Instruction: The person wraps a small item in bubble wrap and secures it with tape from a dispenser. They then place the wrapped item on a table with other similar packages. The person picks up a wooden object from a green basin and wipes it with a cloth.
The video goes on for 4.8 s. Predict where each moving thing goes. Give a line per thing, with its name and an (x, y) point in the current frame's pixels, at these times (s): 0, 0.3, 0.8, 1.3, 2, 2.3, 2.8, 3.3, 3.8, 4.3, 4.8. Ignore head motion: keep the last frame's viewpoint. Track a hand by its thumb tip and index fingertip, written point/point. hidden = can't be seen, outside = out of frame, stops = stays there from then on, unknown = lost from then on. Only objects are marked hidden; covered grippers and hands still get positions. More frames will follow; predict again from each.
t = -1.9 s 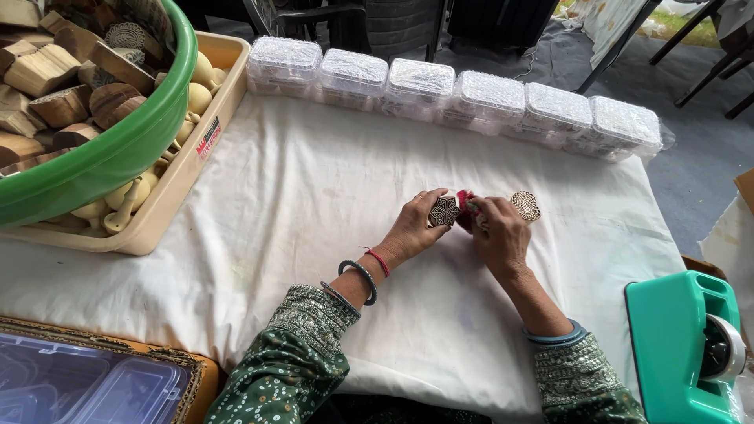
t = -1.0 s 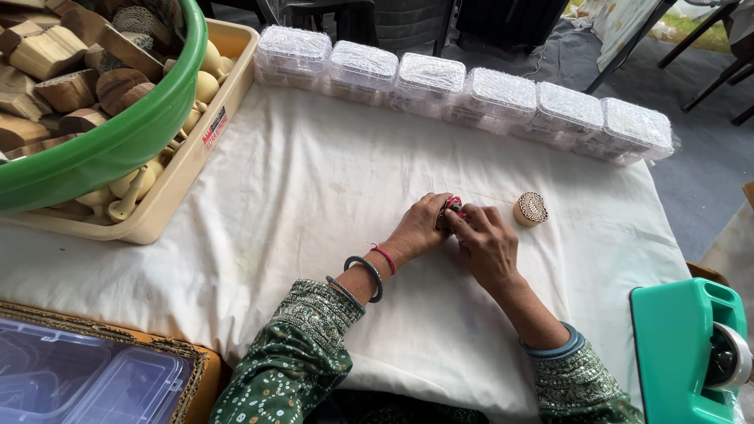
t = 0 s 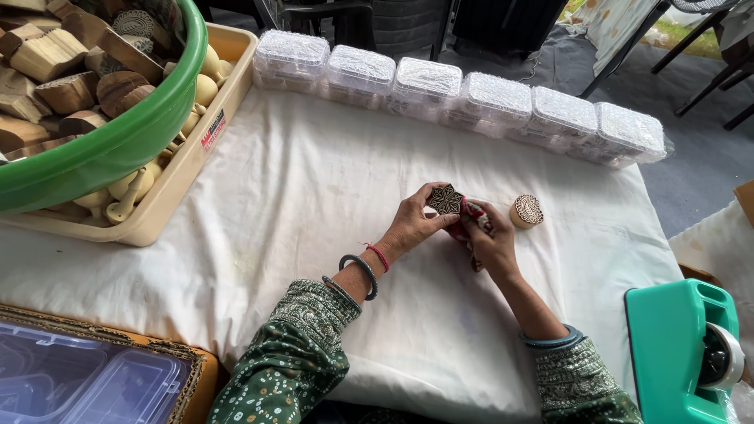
star-shaped carved wooden stamp: (444, 200) (453, 208) (456, 214) (451, 203) (456, 201) (455, 206) (455, 207) (455, 204) (451, 197) (453, 198) (445, 204)
left hand: (458, 219)/(449, 187) (462, 232)/(462, 190) (461, 235)/(460, 195) (461, 220)/(450, 189) (452, 212)/(448, 179) (448, 204)/(449, 183) (449, 206)/(449, 186) (445, 205)/(450, 182) (452, 207)/(442, 172) (453, 216)/(452, 181) (454, 220)/(449, 171)
right hand: (464, 218)/(464, 201) (475, 212)/(471, 197) (477, 219)/(467, 201) (473, 214)/(472, 200) (461, 214)/(467, 200) (461, 216)/(470, 206) (455, 221)/(468, 207) (453, 222)/(473, 197) (478, 206)/(478, 200) (457, 218)/(466, 201) (457, 216)/(464, 211)

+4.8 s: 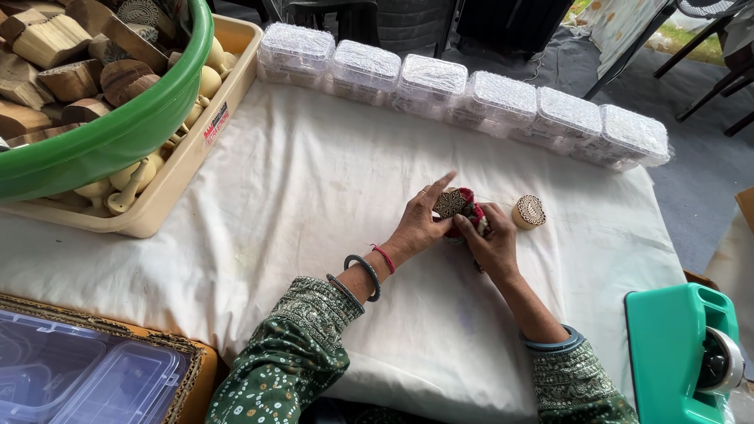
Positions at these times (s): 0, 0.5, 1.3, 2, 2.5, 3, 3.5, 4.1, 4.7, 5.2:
red patterned cloth: (469, 213) (468, 213) (450, 223) (460, 209) (467, 212) (474, 210) (487, 204) (455, 206) (453, 211) (483, 209)
left hand: (457, 220)/(454, 171) (452, 203)/(454, 182) (444, 190)/(444, 175) (439, 185)/(450, 179) (443, 190)/(455, 186) (443, 190)/(455, 185) (434, 185)/(447, 180) (444, 190)/(452, 186) (445, 192)/(453, 188) (438, 190)/(449, 185)
right hand: (460, 216)/(468, 211) (462, 217)/(467, 206) (456, 232)/(457, 214) (469, 212)/(475, 195) (473, 217)/(473, 202) (483, 209)/(485, 200) (488, 216)/(499, 208) (454, 224)/(455, 217) (453, 227)/(451, 221) (485, 210)/(489, 203)

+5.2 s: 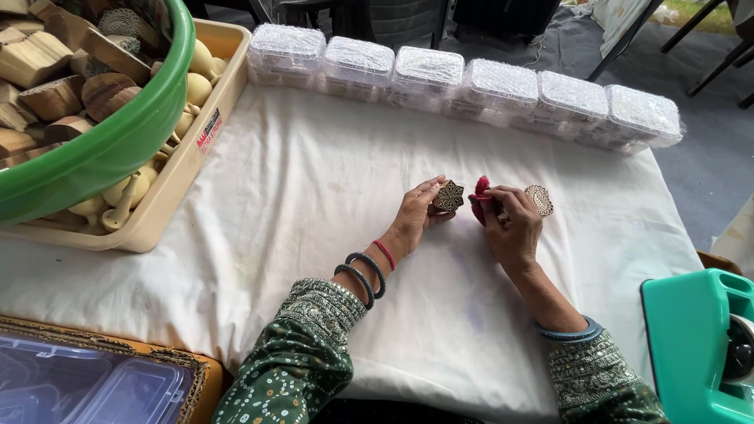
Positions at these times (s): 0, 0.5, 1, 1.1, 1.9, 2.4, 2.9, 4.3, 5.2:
star-shaped carved wooden stamp: (448, 197) (448, 197) (449, 200) (450, 200) (452, 206) (443, 203) (437, 209) stops
red patterned cloth: (482, 200) (482, 200) (474, 199) (474, 199) (475, 210) (472, 208) (447, 203) stops
left hand: (435, 184)/(447, 178) (438, 184)/(450, 178) (441, 185)/(453, 181) (443, 184)/(454, 182) (449, 182)/(463, 191) (432, 172)/(457, 193) (425, 172)/(444, 206) (423, 170)/(443, 200) (433, 176)/(444, 206)
right hand: (483, 202)/(487, 194) (488, 199)/(490, 183) (467, 211)/(476, 191) (465, 211)/(477, 195) (479, 202)/(481, 186) (477, 206)/(476, 192) (453, 223)/(444, 213) (450, 230)/(440, 221) (450, 224)/(443, 215)

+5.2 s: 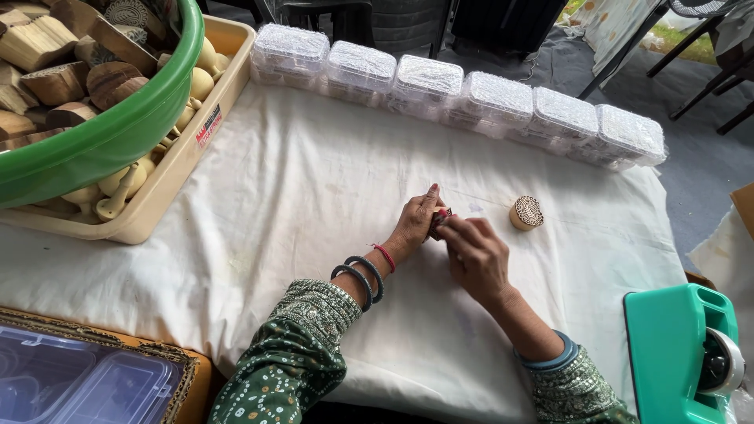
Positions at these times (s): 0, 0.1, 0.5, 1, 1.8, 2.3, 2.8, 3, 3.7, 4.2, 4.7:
star-shaped carved wooden stamp: (438, 220) (438, 220) (438, 221) (433, 210) (441, 207) (443, 207) (443, 203) (447, 205) (450, 214) (450, 217) (445, 205)
red patterned cloth: (444, 216) (442, 215) (445, 213) (449, 216) (448, 216) (456, 218) (443, 228) (468, 218) (471, 210) (464, 211) (459, 218)
left hand: (435, 184)/(444, 215) (434, 185)/(442, 215) (434, 186)/(441, 215) (420, 175)/(438, 199) (431, 182)/(451, 200) (436, 188)/(453, 200) (431, 189)/(448, 185) (436, 192)/(452, 187) (446, 202)/(458, 193) (450, 206)/(460, 196) (436, 193)/(449, 183)
right hand: (451, 234)/(444, 224) (451, 232)/(444, 222) (452, 231)/(444, 220) (452, 231)/(449, 216) (447, 236)/(443, 222) (451, 228)/(460, 202) (446, 239)/(440, 225) (464, 222)/(470, 204) (467, 216)/(473, 206) (459, 220)/(463, 210) (455, 227)/(457, 217)

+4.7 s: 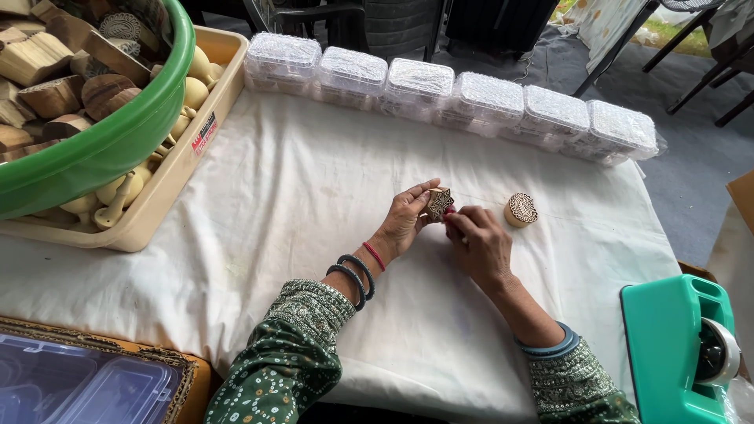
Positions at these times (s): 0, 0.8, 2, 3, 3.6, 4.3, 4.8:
star-shaped carved wooden stamp: (438, 204) (439, 208) (444, 205) (452, 211) (453, 212) (446, 201) (455, 204)
red patterned cloth: (451, 217) (459, 211) (467, 226) (475, 232) (474, 235) (465, 232) (473, 227)
left hand: (428, 193)/(441, 182) (429, 194)/(445, 186) (450, 214)/(443, 181) (460, 231)/(459, 196) (457, 239)/(466, 198) (457, 224)/(456, 184) (458, 224)/(457, 179)
right hand: (448, 226)/(449, 215) (457, 217)/(460, 207) (455, 218)/(456, 205) (475, 206)/(466, 201) (476, 204)/(462, 201) (465, 210)/(460, 195) (473, 206)/(475, 195)

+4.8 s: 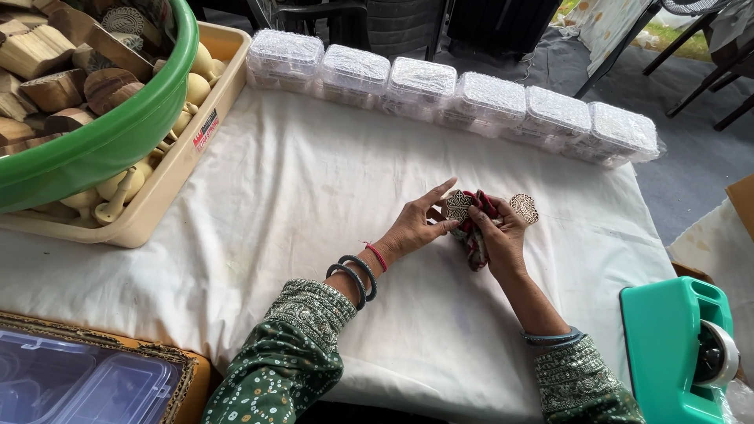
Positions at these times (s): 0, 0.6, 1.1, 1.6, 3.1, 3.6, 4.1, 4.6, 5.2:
star-shaped carved wooden stamp: (456, 206) (445, 203) (457, 209) (454, 202) (442, 220) (443, 224) (438, 214) (438, 213) (445, 223)
red patterned cloth: (474, 230) (469, 234) (473, 230) (470, 229) (462, 204) (456, 208) (456, 213) (464, 216) (467, 208)
left hand: (459, 226)/(458, 181) (457, 224)/(451, 188) (452, 210)/(454, 191) (450, 214)/(452, 182) (451, 234)/(449, 204) (454, 238)/(452, 207) (449, 231)/(445, 200) (448, 231)/(445, 202) (450, 243)/(455, 209)
right hand: (474, 208)/(476, 197) (467, 213)/(464, 203) (472, 210)/(474, 197) (461, 215)/(463, 199) (455, 218)/(457, 209) (453, 220)/(457, 212) (454, 228)/(455, 220) (458, 221)/(464, 219) (460, 218)/(465, 214)

